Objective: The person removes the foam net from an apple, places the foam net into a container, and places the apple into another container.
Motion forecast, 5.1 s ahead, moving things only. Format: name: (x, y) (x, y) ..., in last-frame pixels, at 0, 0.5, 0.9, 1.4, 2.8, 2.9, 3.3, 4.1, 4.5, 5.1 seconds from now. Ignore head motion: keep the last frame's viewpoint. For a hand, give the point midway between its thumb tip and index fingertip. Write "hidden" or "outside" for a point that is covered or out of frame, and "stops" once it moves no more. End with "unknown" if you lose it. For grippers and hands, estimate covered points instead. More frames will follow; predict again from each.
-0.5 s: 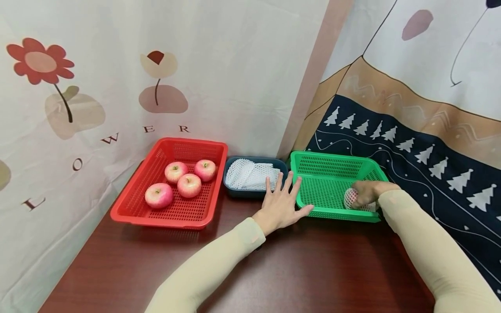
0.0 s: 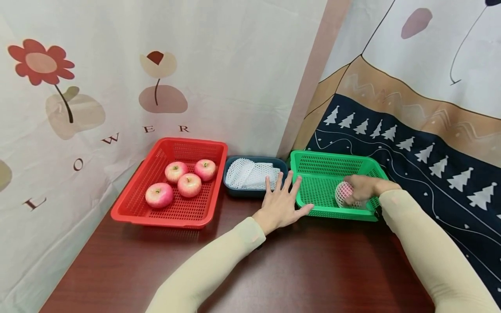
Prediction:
pink-red apple: (345, 193) (337, 186) (332, 184) (324, 183) (292, 204) (289, 209) (274, 221) (263, 218) (267, 215) (266, 219)
white foam net: (345, 196) (337, 190) (331, 187) (324, 186) (290, 209) (287, 213) (273, 226) (262, 222) (268, 221) (267, 225)
right hand: (339, 193) (327, 189) (320, 184) (311, 181) (278, 204) (274, 208) (260, 223) (250, 216) (258, 212) (259, 213)

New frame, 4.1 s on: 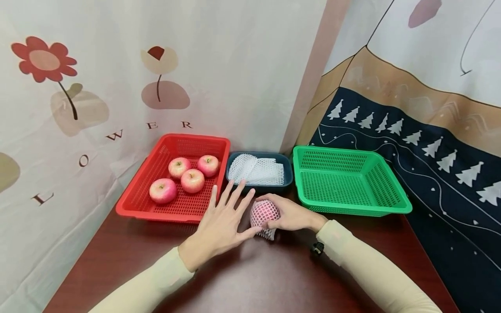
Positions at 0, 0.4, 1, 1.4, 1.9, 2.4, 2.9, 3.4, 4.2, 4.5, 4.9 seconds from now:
pink-red apple: (265, 214) (269, 211) (268, 215) (268, 216) (269, 215) (269, 210) (268, 213) (265, 215) (259, 213) (256, 212) (251, 210)
left hand: (250, 210) (253, 214) (253, 218) (252, 220) (247, 223) (244, 213) (255, 211) (261, 216) (260, 214) (257, 212) (254, 211)
right hand: (252, 212) (260, 208) (261, 209) (263, 209) (267, 216) (264, 212) (261, 216) (258, 218) (262, 216) (267, 214) (268, 208)

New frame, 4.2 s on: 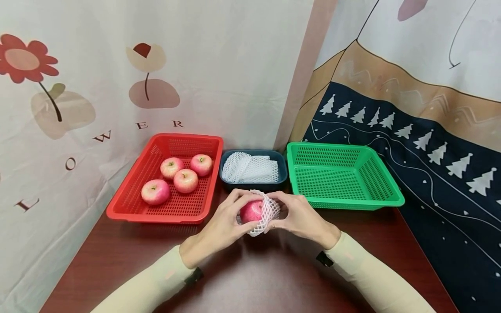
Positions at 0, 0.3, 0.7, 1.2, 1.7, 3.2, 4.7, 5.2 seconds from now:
pink-red apple: (254, 212) (252, 211) (246, 209) (245, 202) (235, 196) (225, 195) (226, 197) (228, 197)
white foam net: (265, 214) (266, 213) (264, 211) (271, 211) (274, 201) (266, 162) (250, 167) (253, 167)
left hand: (255, 212) (253, 211) (249, 210) (248, 202) (238, 196) (226, 193) (228, 195) (230, 195)
right hand: (257, 214) (262, 213) (263, 207) (267, 205) (275, 198) (268, 157) (235, 173) (235, 183)

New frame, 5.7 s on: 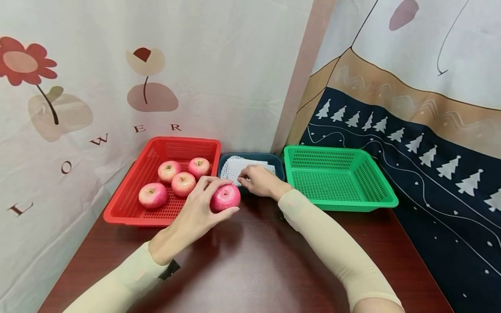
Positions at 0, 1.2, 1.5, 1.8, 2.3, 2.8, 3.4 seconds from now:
pink-red apple: (225, 198) (222, 192) (218, 190) (212, 187) (205, 184) (198, 181) (194, 184)
left hand: (227, 197) (222, 191) (219, 188) (213, 183) (201, 181) (195, 179) (194, 181)
right hand: (231, 180) (241, 177) (245, 177) (250, 176) (261, 176) (273, 173) (285, 171)

